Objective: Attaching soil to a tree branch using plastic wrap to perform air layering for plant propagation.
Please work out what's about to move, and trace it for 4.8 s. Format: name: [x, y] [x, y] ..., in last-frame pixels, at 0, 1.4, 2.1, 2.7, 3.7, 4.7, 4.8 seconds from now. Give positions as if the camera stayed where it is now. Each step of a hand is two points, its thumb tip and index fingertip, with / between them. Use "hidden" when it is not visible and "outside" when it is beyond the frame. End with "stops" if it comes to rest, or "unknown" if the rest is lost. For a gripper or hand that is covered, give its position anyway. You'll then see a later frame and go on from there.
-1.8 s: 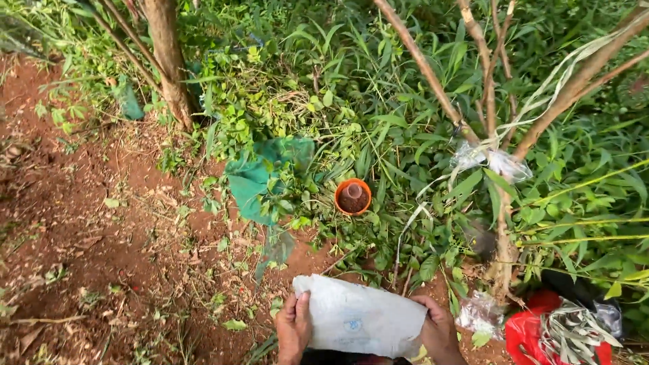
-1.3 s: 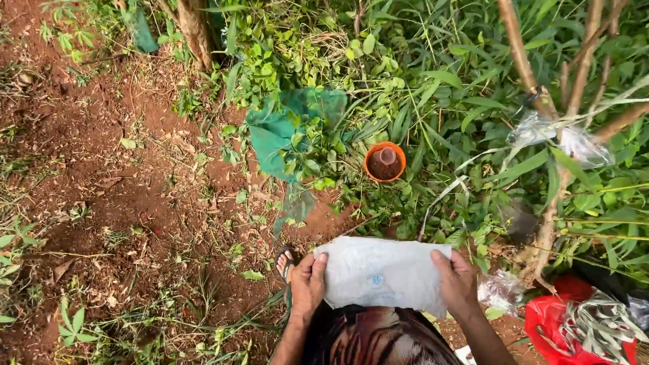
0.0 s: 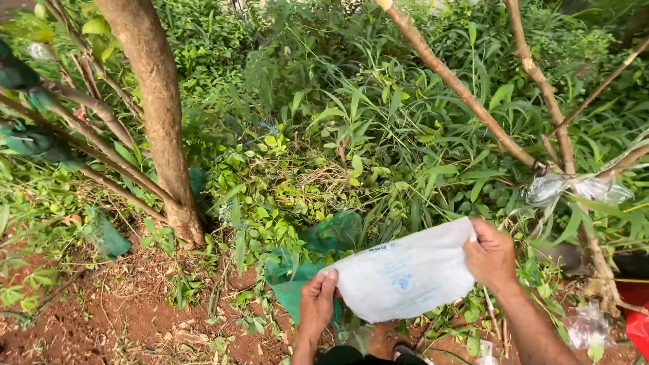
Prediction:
white plastic sheet with blue print: [403, 272] [470, 34] outside outside outside outside outside
left hand: [334, 276]/[346, 274] [353, 13]/[346, 5] outside outside [353, 17]/[357, 18] [364, 4]/[366, 13] [364, 1]/[366, 10]
right hand: [457, 234]/[456, 229] outside outside outside outside [385, 11]/outside [380, 6]/outside

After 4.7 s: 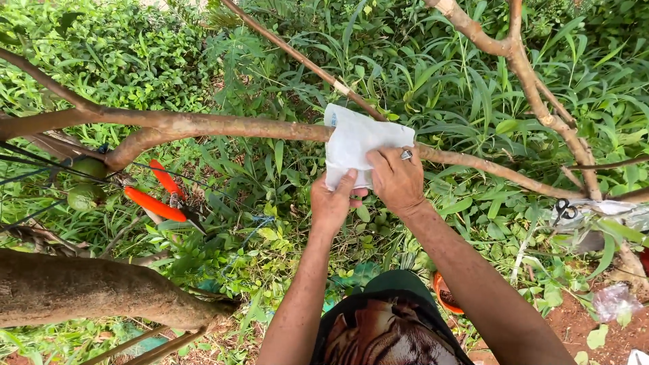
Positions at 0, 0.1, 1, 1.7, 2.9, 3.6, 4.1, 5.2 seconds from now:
left hand: [352, 171]/[355, 172] [352, 173]/[355, 173] [347, 161]/[332, 159] [337, 155]/[339, 160] [338, 156]/[326, 177] [337, 153]/[326, 178] [331, 152]/[327, 170] [345, 140]/[333, 164]
right hand: [378, 160]/[367, 152] [372, 165]/[365, 150] [382, 179]/[376, 176] [389, 152]/[397, 150] [399, 147]/[409, 136] [401, 164]/[405, 160] [404, 160]/[404, 159] [376, 167]/[397, 140]

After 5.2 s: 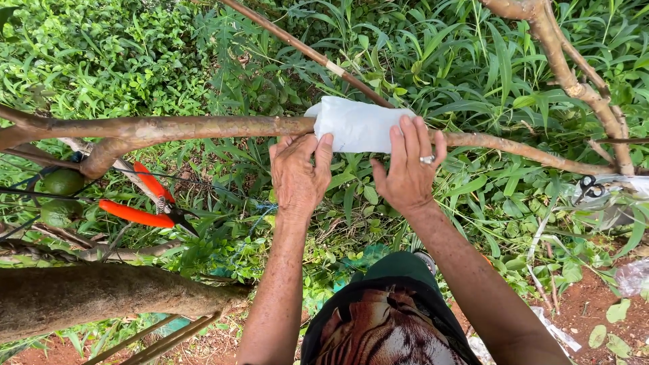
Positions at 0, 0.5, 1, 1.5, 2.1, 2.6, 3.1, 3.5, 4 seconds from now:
white plastic sheet with blue print: [360, 126] [355, 132] [361, 125] [358, 125] [356, 138] [392, 195] [418, 257] [420, 262] [409, 276]
left hand: [330, 135]/[321, 161] [338, 141]/[327, 165] [327, 163]/[323, 142] [356, 184]/[342, 162] [347, 165]/[335, 159] [408, 237]/[396, 244] [396, 261]/[390, 248] [384, 250]/[386, 245] [385, 269]/[382, 246]
right hand: [373, 156]/[392, 128] [381, 136]/[389, 121] [378, 136]/[391, 115] [383, 135]/[392, 125] [379, 159]/[386, 111] [429, 240]/[405, 203] [441, 259]/[432, 252] [451, 263]/[448, 250] [441, 264]/[441, 253]

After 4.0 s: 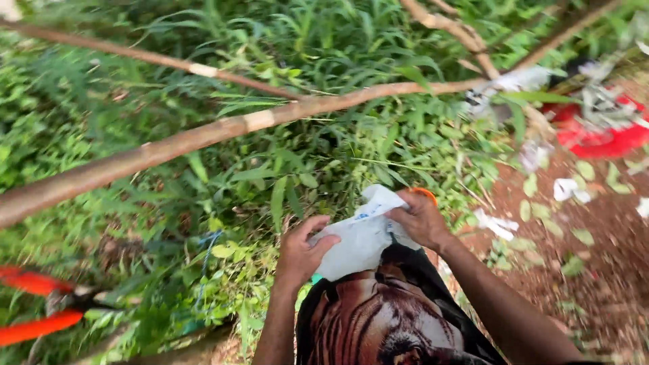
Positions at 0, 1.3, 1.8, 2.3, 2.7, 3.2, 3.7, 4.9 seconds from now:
white plastic sheet with blue print: [362, 236] [549, 338] [623, 288] [623, 241] [548, 263] [545, 247] [634, 204] [648, 191]
clear plastic sheet: [509, 86] [509, 86] [509, 86] [509, 86] [509, 86] [556, 68] [616, 156] [576, 212]
left hand: [338, 240]/[329, 221] [519, 304]/[519, 300] [593, 267]/[590, 265] [596, 234]/[592, 237] [574, 258]/[567, 260] [572, 245]/[561, 246] [625, 173]/[604, 177] [592, 212]/[582, 205]
right hand: [385, 213]/[381, 203] [577, 348]/[568, 342] outside outside [544, 79]/[545, 58] [592, 54]/[589, 53] outside [646, 176]/[639, 163]

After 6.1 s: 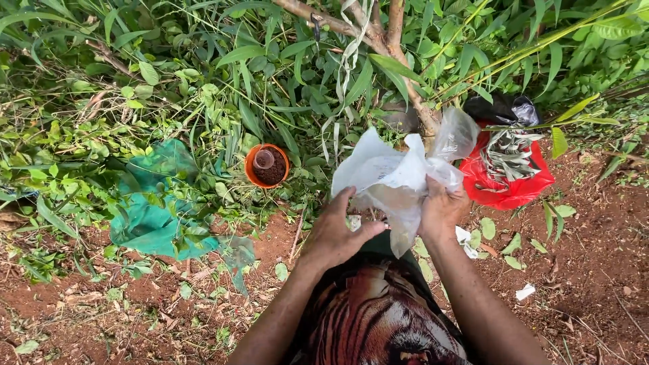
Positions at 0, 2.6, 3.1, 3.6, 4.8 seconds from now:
white plastic sheet with blue print: [380, 177] [373, 27] [363, 27] [369, 27] [367, 33]
clear plastic sheet: [449, 147] hidden hidden [324, 299] outside
right hand: [428, 175]/[434, 166] [390, 35]/[384, 28] [378, 46]/[364, 24] [383, 44]/[379, 5] [67, 302]/[57, 281]

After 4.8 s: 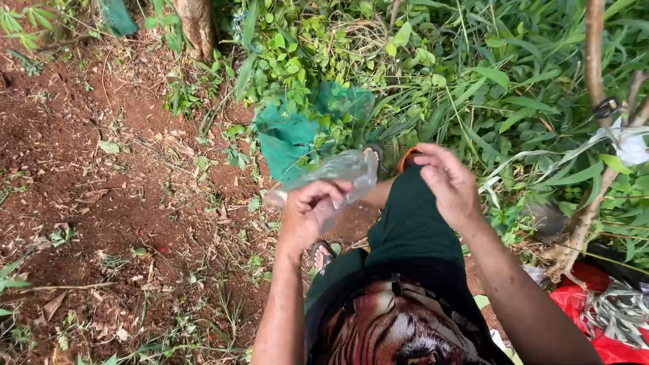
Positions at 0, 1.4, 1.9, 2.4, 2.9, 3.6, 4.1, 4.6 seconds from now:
clear plastic sheet: [330, 180] outside outside outside outside outside outside outside
left hand: [336, 202]/[343, 201] outside outside outside outside outside outside outside
right hand: [423, 170]/[420, 149] outside outside outside outside outside outside outside

